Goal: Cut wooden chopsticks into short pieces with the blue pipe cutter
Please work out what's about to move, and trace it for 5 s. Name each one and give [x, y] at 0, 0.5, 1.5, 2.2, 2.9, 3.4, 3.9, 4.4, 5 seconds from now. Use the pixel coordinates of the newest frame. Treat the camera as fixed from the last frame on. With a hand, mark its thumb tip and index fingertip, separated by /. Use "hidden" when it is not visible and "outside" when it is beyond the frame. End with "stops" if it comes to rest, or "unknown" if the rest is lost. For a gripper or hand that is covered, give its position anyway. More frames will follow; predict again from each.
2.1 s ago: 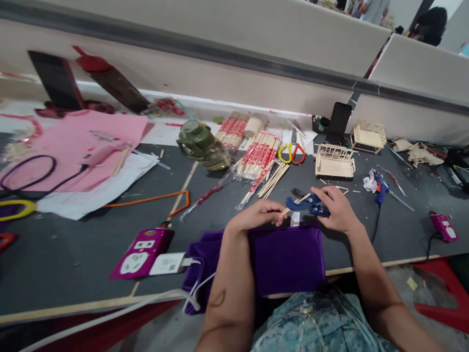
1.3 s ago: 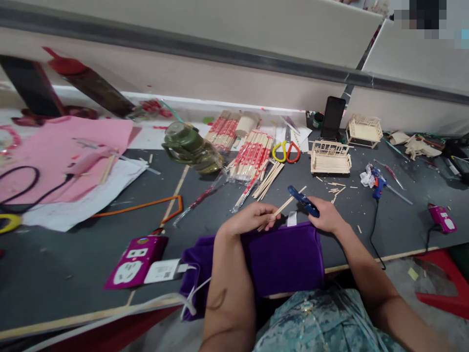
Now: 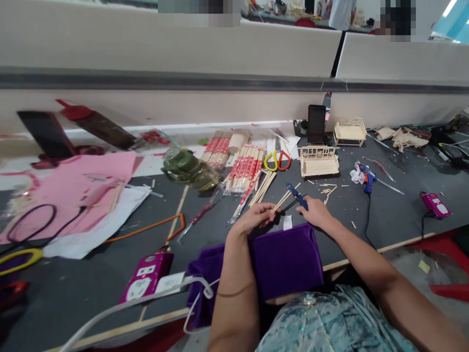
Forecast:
blue pipe cutter: [298, 197] [298, 196] [315, 191] [300, 186] [299, 189] [304, 192] [307, 193] [307, 192] [304, 195]
bunch of bare wooden chopsticks: [264, 187] [264, 187] [266, 183] [276, 184] [276, 181] [267, 174] [268, 189] [267, 184] [266, 178]
left hand: [279, 212]/[281, 212] [278, 212]/[281, 212] [264, 193]/[259, 187] [268, 192]/[270, 193] [265, 192]/[265, 189] [277, 183]/[271, 182] [285, 191]/[284, 188] [286, 194]/[287, 189] [265, 197]/[269, 189]
right hand: [298, 208]/[302, 203] [298, 207]/[301, 205] [307, 198]/[308, 198] [293, 196]/[294, 192] [293, 197]/[292, 190] [295, 201]/[294, 196] [297, 204]/[295, 196] [298, 203]/[295, 195] [294, 206]/[291, 197]

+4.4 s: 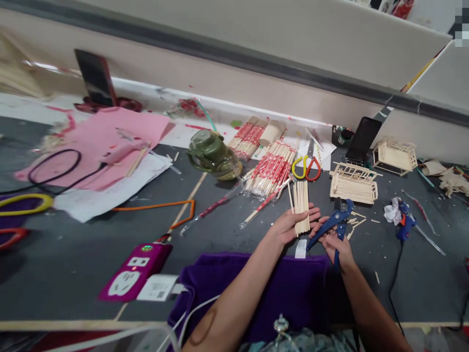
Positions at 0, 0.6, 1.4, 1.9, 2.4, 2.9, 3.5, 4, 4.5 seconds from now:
blue pipe cutter: [337, 221] [333, 224] [341, 222] [335, 214] [342, 215] [336, 218] [305, 230] [304, 233] [305, 243]
bunch of bare wooden chopsticks: [301, 206] [303, 201] [298, 222] [298, 222] [298, 222] [298, 222] [298, 222] [298, 222] [290, 214]
single wrapped chopstick pair: [262, 206] [262, 206] [279, 192] [274, 195] [298, 199] [315, 200] [260, 176] [249, 180] [252, 173]
left hand: [311, 213]/[312, 206] [286, 209]/[292, 199] [282, 199]/[281, 196] [267, 200]/[268, 199] [305, 208]/[305, 206] [310, 214]/[312, 214] [267, 192]/[271, 192] [236, 197]/[241, 189] [243, 196]/[247, 187]
right hand: [327, 236]/[322, 221] [323, 240]/[319, 223] [330, 237]/[328, 221] [322, 228]/[324, 215] [328, 229]/[329, 216] [323, 234]/[325, 219] [303, 244]/[310, 221] [297, 245]/[305, 226] [285, 219]/[290, 210]

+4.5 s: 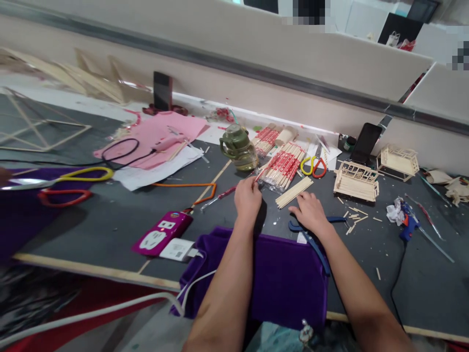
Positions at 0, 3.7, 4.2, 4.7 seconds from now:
bunch of green-wrapped chopsticks: hidden [288, 139] [272, 165] [271, 162]
left hand: [255, 185]/[259, 179] [285, 184]/[285, 170] [293, 188]/[286, 170] [292, 188]/[285, 166]
right hand: [290, 208]/[295, 202] [281, 123]/[285, 122] [275, 146]/[277, 144] [274, 135]/[277, 135]

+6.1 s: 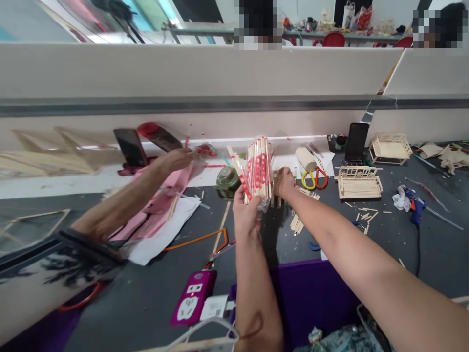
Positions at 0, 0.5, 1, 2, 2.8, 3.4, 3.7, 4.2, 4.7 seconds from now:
pack of red-wrapped chopsticks: [257, 170] [266, 171] [271, 162] stops
bunch of green-wrapped chopsticks: hidden hidden [302, 168] [329, 188] [338, 198] [339, 199] [339, 200] [338, 191] [323, 193]
yellow and red scissors: [314, 178] [314, 178] [314, 178] [314, 178] [314, 178] [317, 170] [312, 165] [309, 169] [309, 169]
beige roll: [306, 157] [306, 157] [306, 157] [306, 157] [298, 157] [293, 157] stops
left hand: [263, 196]/[249, 184] [270, 193]/[260, 182] [282, 175]/[269, 166] [300, 182]/[296, 173] unknown

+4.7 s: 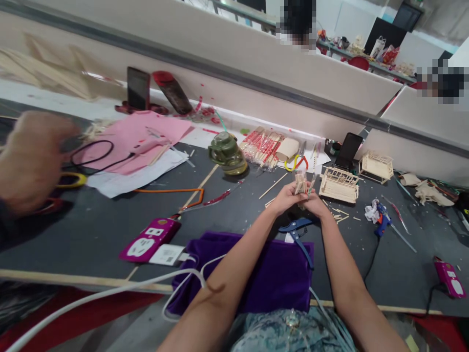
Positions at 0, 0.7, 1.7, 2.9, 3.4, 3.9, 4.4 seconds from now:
bunch of bare wooden chopsticks: [281, 199] [281, 199] [281, 199] [282, 190] [280, 191] [273, 181] [264, 182]
bunch of green-wrapped chopsticks: [303, 186] [300, 182] [302, 192] [318, 190] stops
left hand: [309, 196]/[311, 188] [311, 191]/[309, 188] [312, 204]/[310, 199] [281, 194]/[279, 197] [277, 194]/[276, 191] [272, 189]/[272, 189] [275, 181]/[270, 178]
right hand: [295, 201]/[295, 199] [305, 196]/[306, 190] [299, 192]/[299, 190] [316, 181]/[315, 183] stops

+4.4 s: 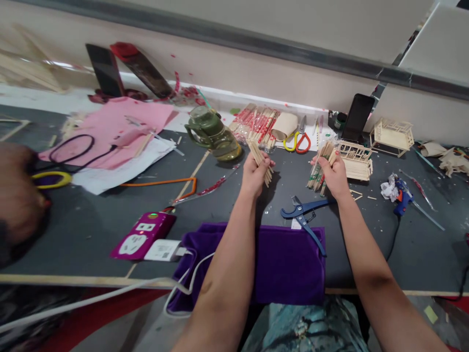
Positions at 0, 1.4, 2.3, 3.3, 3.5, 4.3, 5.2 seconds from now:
bunch of bare wooden chopsticks: [259, 161] [298, 166] [306, 166] [325, 181] [326, 178] [305, 164] [308, 166]
bunch of green-wrapped chopsticks: [323, 165] [312, 166] [312, 158] [316, 166] [311, 165] [280, 158] [257, 157]
left hand: [272, 159]/[266, 157] [312, 182]/[307, 162] [308, 178]/[302, 159] [303, 180]/[304, 165] [307, 179]/[307, 168] [301, 169]/[299, 165] [272, 155]/[273, 155]
right hand: [317, 155]/[316, 157] [303, 160]/[298, 157] [319, 170]/[331, 158] [329, 171]/[328, 166] [326, 166]/[326, 163] [294, 156]/[289, 167] [300, 171]/[304, 171]

